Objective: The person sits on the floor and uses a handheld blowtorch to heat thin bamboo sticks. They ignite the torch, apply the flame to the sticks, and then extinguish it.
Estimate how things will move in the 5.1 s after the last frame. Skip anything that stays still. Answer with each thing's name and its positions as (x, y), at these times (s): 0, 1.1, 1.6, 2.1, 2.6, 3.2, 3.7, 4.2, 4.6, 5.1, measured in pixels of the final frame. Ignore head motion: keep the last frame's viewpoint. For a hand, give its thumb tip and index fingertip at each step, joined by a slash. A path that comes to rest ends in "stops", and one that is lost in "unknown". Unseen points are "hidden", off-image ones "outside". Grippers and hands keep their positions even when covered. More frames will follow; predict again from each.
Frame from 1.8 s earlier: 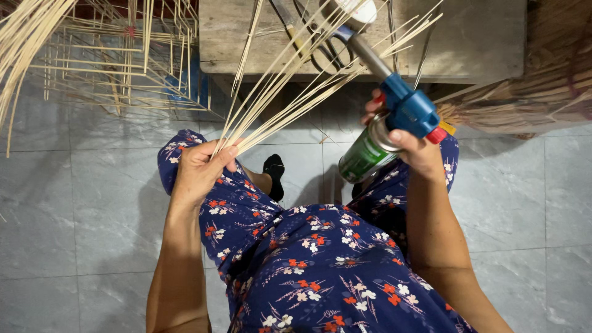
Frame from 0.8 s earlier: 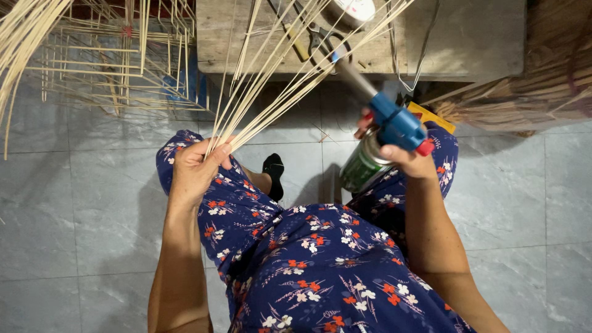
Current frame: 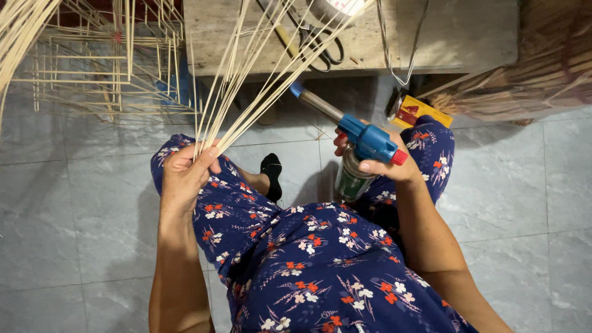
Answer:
blue blowtorch with green gas canister: (361, 148) (399, 112) (408, 110) (423, 100) (417, 113) (433, 79) (440, 57) (432, 76) (401, 92) (414, 83)
bundle of thin bamboo sticks: (244, 83) (249, 87) (250, 85) (253, 85) (258, 87) (268, 98) (268, 100) (268, 95) (268, 93) (261, 90)
left hand: (213, 151)/(219, 143) (215, 153)/(224, 149) (213, 153)/(222, 151) (212, 155)/(221, 152) (214, 157)/(222, 154) (217, 161)/(224, 156) (219, 164)/(226, 159) (218, 160)/(224, 155) stops
right hand: (363, 168)/(348, 127) (399, 123)/(389, 82) (408, 122)/(399, 79) (423, 106)/(418, 69) (418, 125)/(409, 78) (431, 86)/(427, 40) (438, 60)/(435, 19) (427, 82)/(421, 42) (397, 98)/(392, 61) (410, 90)/(404, 53)

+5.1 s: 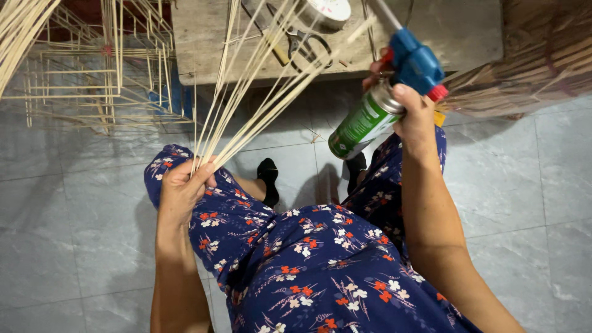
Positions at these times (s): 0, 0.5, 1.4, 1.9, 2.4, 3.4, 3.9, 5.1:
blue blowtorch with green gas canister: (399, 83) (349, 137) (367, 137) (355, 142) (347, 146) (375, 134) (380, 135) (365, 167)
bundle of thin bamboo sticks: (250, 97) (250, 68) (290, 34) (284, 46) (282, 54) (310, 46) (352, 25) (340, 63)
left hand: (209, 166)/(215, 160) (226, 131)/(231, 124) (260, 92)/(263, 95) (259, 94)/(262, 94) (261, 98)/(262, 96) (283, 83)/(285, 84) (294, 80)/(297, 80) (289, 113)/(293, 115)
right hand: (394, 91)/(388, 53) (345, 157)/(332, 118) (358, 154)/(353, 119) (351, 161)/(343, 123) (343, 161)/(335, 128) (369, 150)/(363, 111) (373, 148)/(368, 111) (363, 184)/(355, 146)

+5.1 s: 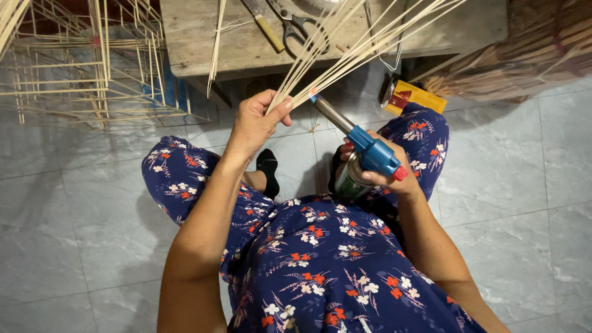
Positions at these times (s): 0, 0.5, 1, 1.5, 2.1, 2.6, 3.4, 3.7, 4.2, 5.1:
blue blowtorch with green gas canister: (366, 158) (363, 152) (387, 136) (388, 111) (349, 108) (356, 96) (369, 102) (370, 98) (370, 121) (350, 131)
bundle of thin bamboo sticks: (340, 52) (349, 57) (292, 60) (266, 51) (246, 44) (219, 56) (221, 132) (227, 150) (262, 92) (269, 92)
left hand: (289, 104)/(293, 106) (299, 107)/(303, 108) (287, 94)/(299, 93) (283, 83)/(294, 80) (300, 77)/(308, 71) (311, 83)/(319, 74) (299, 132)/(289, 106) (288, 123)/(286, 124) (259, 106)/(259, 99) (267, 106)/(264, 101)
right hand: (364, 175)/(356, 137) (359, 170)/(350, 132) (381, 151)/(374, 108) (381, 118)/(383, 79) (347, 107)/(343, 86) (350, 95)/(354, 71) (359, 104)/(366, 77) (361, 102)/(369, 72) (363, 131)/(361, 96) (345, 146)/(335, 111)

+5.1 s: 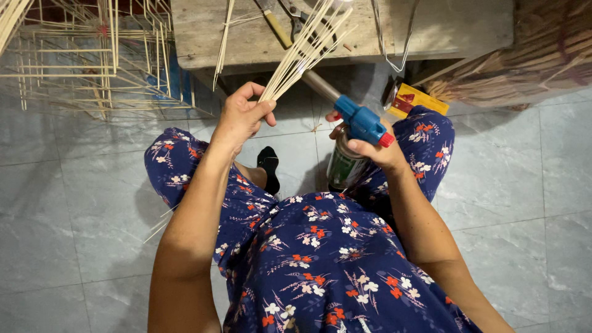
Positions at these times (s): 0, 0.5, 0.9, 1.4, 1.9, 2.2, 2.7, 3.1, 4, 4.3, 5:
blue blowtorch with green gas canister: (356, 130) (368, 119) (370, 118) (359, 130) (360, 134) (386, 116) (366, 129) (371, 122) (390, 100) (367, 123) (399, 110)
bundle of thin bamboo sticks: (276, 88) (277, 88) (270, 85) (267, 81) (265, 81) (269, 84) (275, 85) (278, 86) (278, 90) (274, 87) (269, 90)
right hand: (351, 144)/(341, 109) (364, 130)/(355, 95) (368, 129)/(359, 94) (357, 142)/(346, 109) (358, 146)/(345, 114) (382, 125)/(376, 88) (363, 141)/(352, 106) (367, 134)/(359, 96) (385, 109)/(378, 71) (362, 134)/(350, 98) (399, 115)/(392, 81)

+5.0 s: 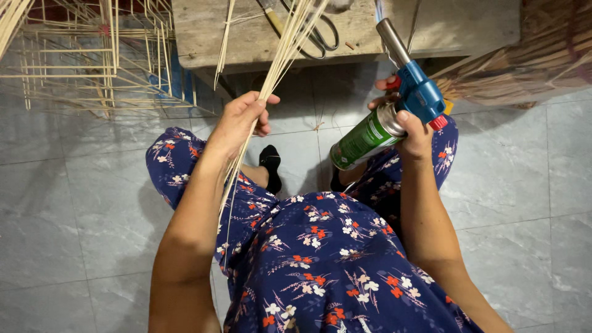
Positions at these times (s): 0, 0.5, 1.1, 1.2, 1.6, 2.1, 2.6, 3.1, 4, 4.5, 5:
blue blowtorch with green gas canister: (401, 108) (378, 120) (377, 105) (376, 106) (363, 118) (356, 124) (372, 111) (361, 120) (355, 125) (362, 118) (363, 121)
left hand: (264, 100)/(276, 100) (263, 94)/(271, 89) (267, 98)/(268, 89) (267, 99)/(268, 88) (264, 96)/(266, 88) (263, 95)/(266, 84) (264, 97)/(267, 87) (260, 96)/(267, 90) stops
right hand: (400, 114)/(393, 78) (374, 131)/(366, 93) (373, 114)/(364, 76) (372, 116)/(363, 77) (360, 128)/(348, 92) (353, 139)/(339, 101) (366, 121)/(355, 82) (357, 132)/(343, 98) (352, 141)/(337, 105) (358, 130)/(344, 93) (362, 135)/(345, 101)

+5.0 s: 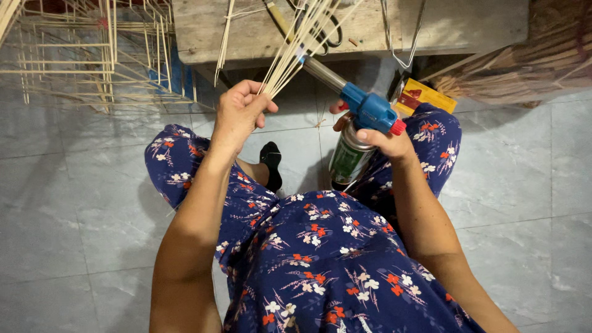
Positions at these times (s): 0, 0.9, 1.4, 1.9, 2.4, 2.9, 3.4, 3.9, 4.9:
blue blowtorch with green gas canister: (364, 120) (456, 117) (469, 117) (460, 110) (442, 113) (335, 103) (308, 84) (306, 86) (303, 76)
bundle of thin bamboo sticks: (274, 81) outside outside outside outside stops
left hand: (267, 96)/(269, 93) outside outside (412, 9)/outside (371, 39)/(383, 11) (337, 142)/(308, 75) (318, 125)/(277, 65) (317, 127)/(279, 69) (316, 114)/(277, 62)
right hand: (362, 134)/(346, 99) (462, 118)/(468, 83) (478, 121)/(485, 87) (467, 112)/(470, 80) (445, 112)/(453, 76) (329, 109)/(338, 81) (335, 117)/(350, 100) (329, 99)/(340, 108) (327, 87)/(329, 98)

